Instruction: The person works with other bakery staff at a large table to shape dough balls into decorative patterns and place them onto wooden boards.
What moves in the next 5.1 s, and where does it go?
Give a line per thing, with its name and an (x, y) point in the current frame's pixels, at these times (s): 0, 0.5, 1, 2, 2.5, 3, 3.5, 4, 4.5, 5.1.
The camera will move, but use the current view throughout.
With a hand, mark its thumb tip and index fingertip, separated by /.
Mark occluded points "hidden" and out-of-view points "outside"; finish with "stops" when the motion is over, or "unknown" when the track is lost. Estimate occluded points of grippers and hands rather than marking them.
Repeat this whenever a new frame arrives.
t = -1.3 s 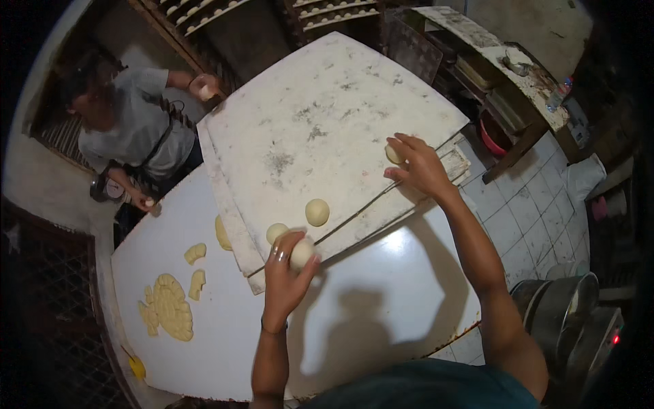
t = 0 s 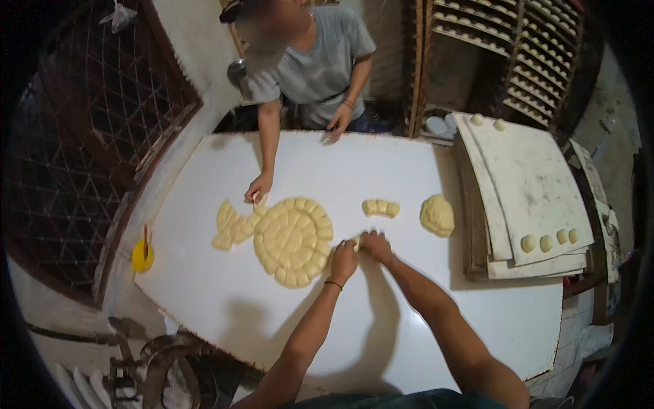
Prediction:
piece of dough: (368, 243) (462, 357) (498, 374) (513, 348) (497, 370) (509, 350) (494, 364) (504, 358) (495, 375) (594, 279)
piece of dough: (356, 244) (441, 362) hidden hidden hidden hidden hidden hidden hidden (431, 286)
left hand: (353, 247)/(356, 243) (449, 370)/(441, 354) (441, 337)/(440, 331) (431, 320)/(426, 317) (414, 318)/(411, 317) (403, 300)/(398, 301) (420, 320)/(415, 318) (415, 314)/(411, 311) (378, 308)/(373, 303) (429, 284)/(418, 272)
right hand: (362, 247)/(365, 237) (457, 358)/(457, 355) (511, 362)/(517, 360) (511, 345)/(511, 346) (490, 369)/(492, 368) (504, 348)/(506, 348) (489, 363)/(491, 362) (500, 355)/(501, 355) (493, 369)/(494, 366) (594, 280)/(591, 272)

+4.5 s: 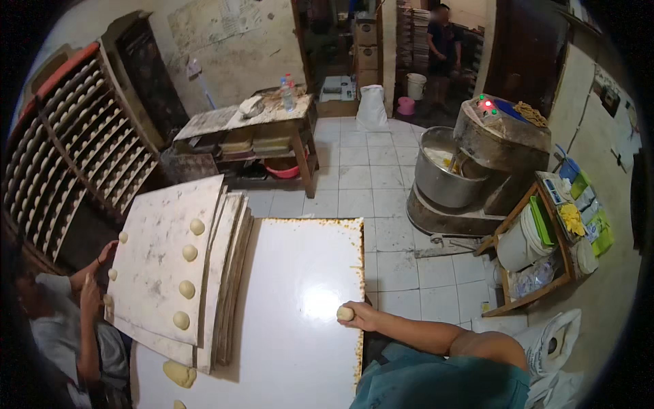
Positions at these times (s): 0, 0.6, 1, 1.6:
piece of dough: (345, 314) (254, 182) (213, 178) (216, 181)
piece of dough: hidden outside (201, 199) (214, 197)
left hand: outside outside (207, 200)/(200, 190) (278, 388)/(275, 388)
right hand: (337, 319)/(335, 314) (257, 179)/(250, 182) (219, 185)/(212, 169) (313, 297)/(305, 298)

